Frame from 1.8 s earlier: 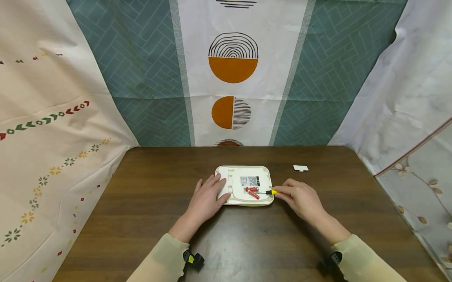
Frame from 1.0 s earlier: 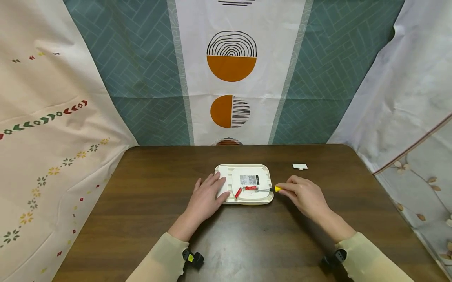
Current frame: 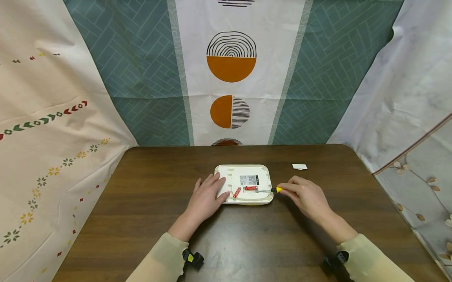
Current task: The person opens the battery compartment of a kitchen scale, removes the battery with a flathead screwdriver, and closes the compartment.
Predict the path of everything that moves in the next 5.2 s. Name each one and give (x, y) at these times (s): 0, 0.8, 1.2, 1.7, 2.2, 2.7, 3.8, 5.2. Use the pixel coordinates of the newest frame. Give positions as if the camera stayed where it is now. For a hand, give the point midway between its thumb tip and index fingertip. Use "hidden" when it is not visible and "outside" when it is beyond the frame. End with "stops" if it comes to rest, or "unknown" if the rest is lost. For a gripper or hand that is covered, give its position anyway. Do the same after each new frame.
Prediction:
yellow-handled flathead screwdriver: (279, 190) (285, 189) (287, 188) (292, 186) (300, 183) (310, 182) (325, 180) (330, 181)
right hand: (278, 191) (282, 190) (285, 189) (291, 187) (300, 184) (309, 183) (324, 182) (331, 183)

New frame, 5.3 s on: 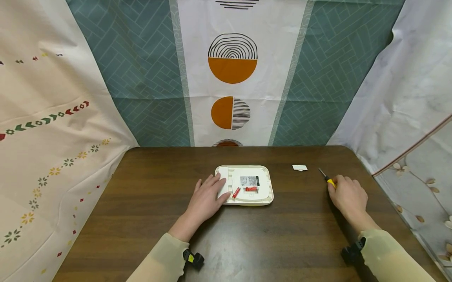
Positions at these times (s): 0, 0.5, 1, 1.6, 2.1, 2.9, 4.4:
right hand: (331, 184) (330, 183) (325, 175) (315, 172) (304, 171) (282, 174) (257, 187)

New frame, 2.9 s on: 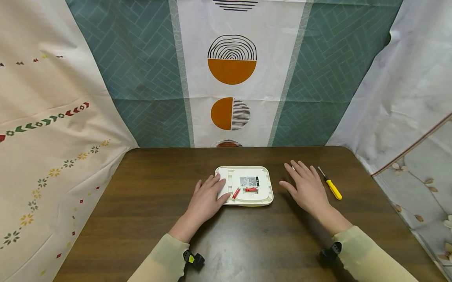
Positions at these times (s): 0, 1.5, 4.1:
right hand: (281, 175) (256, 187) (257, 189)

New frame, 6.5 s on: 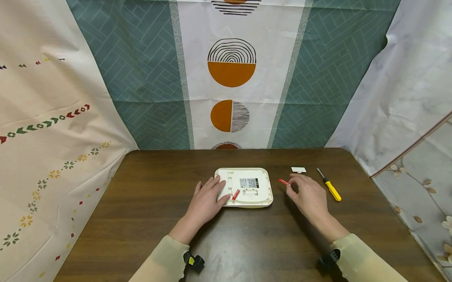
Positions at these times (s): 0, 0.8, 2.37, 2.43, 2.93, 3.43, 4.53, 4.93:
red AAA battery: (284, 182) (300, 182) (310, 182) stops
right hand: (288, 186) (303, 186) (314, 187) (314, 187) (315, 191) (315, 191) (312, 184) (305, 178)

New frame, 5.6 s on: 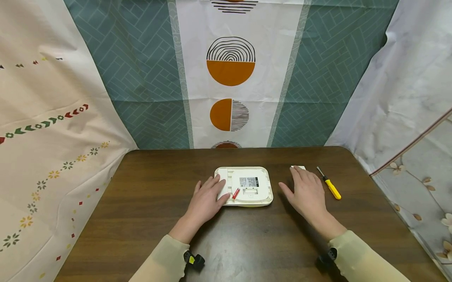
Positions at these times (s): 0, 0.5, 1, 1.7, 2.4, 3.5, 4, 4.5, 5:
red AAA battery: (236, 193) (236, 193) (236, 193) (236, 193) (236, 193) (237, 192) (241, 191) (251, 187) (263, 183)
right hand: (285, 177) (270, 180) (256, 184) (241, 191) (234, 193) (234, 196) (237, 194) (249, 190) (261, 187)

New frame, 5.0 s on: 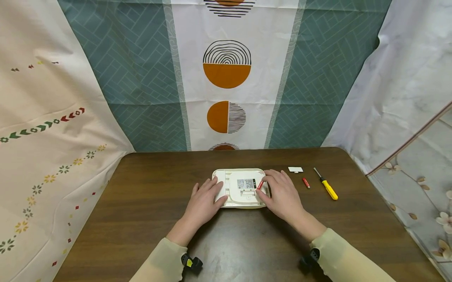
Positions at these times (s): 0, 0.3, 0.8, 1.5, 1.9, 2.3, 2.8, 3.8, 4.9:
red AAA battery: (261, 185) (269, 183) (285, 182) (292, 188) (293, 191) (293, 192) (294, 191) (300, 186) (300, 183)
right hand: (259, 189) (267, 186) (283, 185) (290, 191) (291, 194) (291, 192) (297, 197) (304, 193) (305, 190)

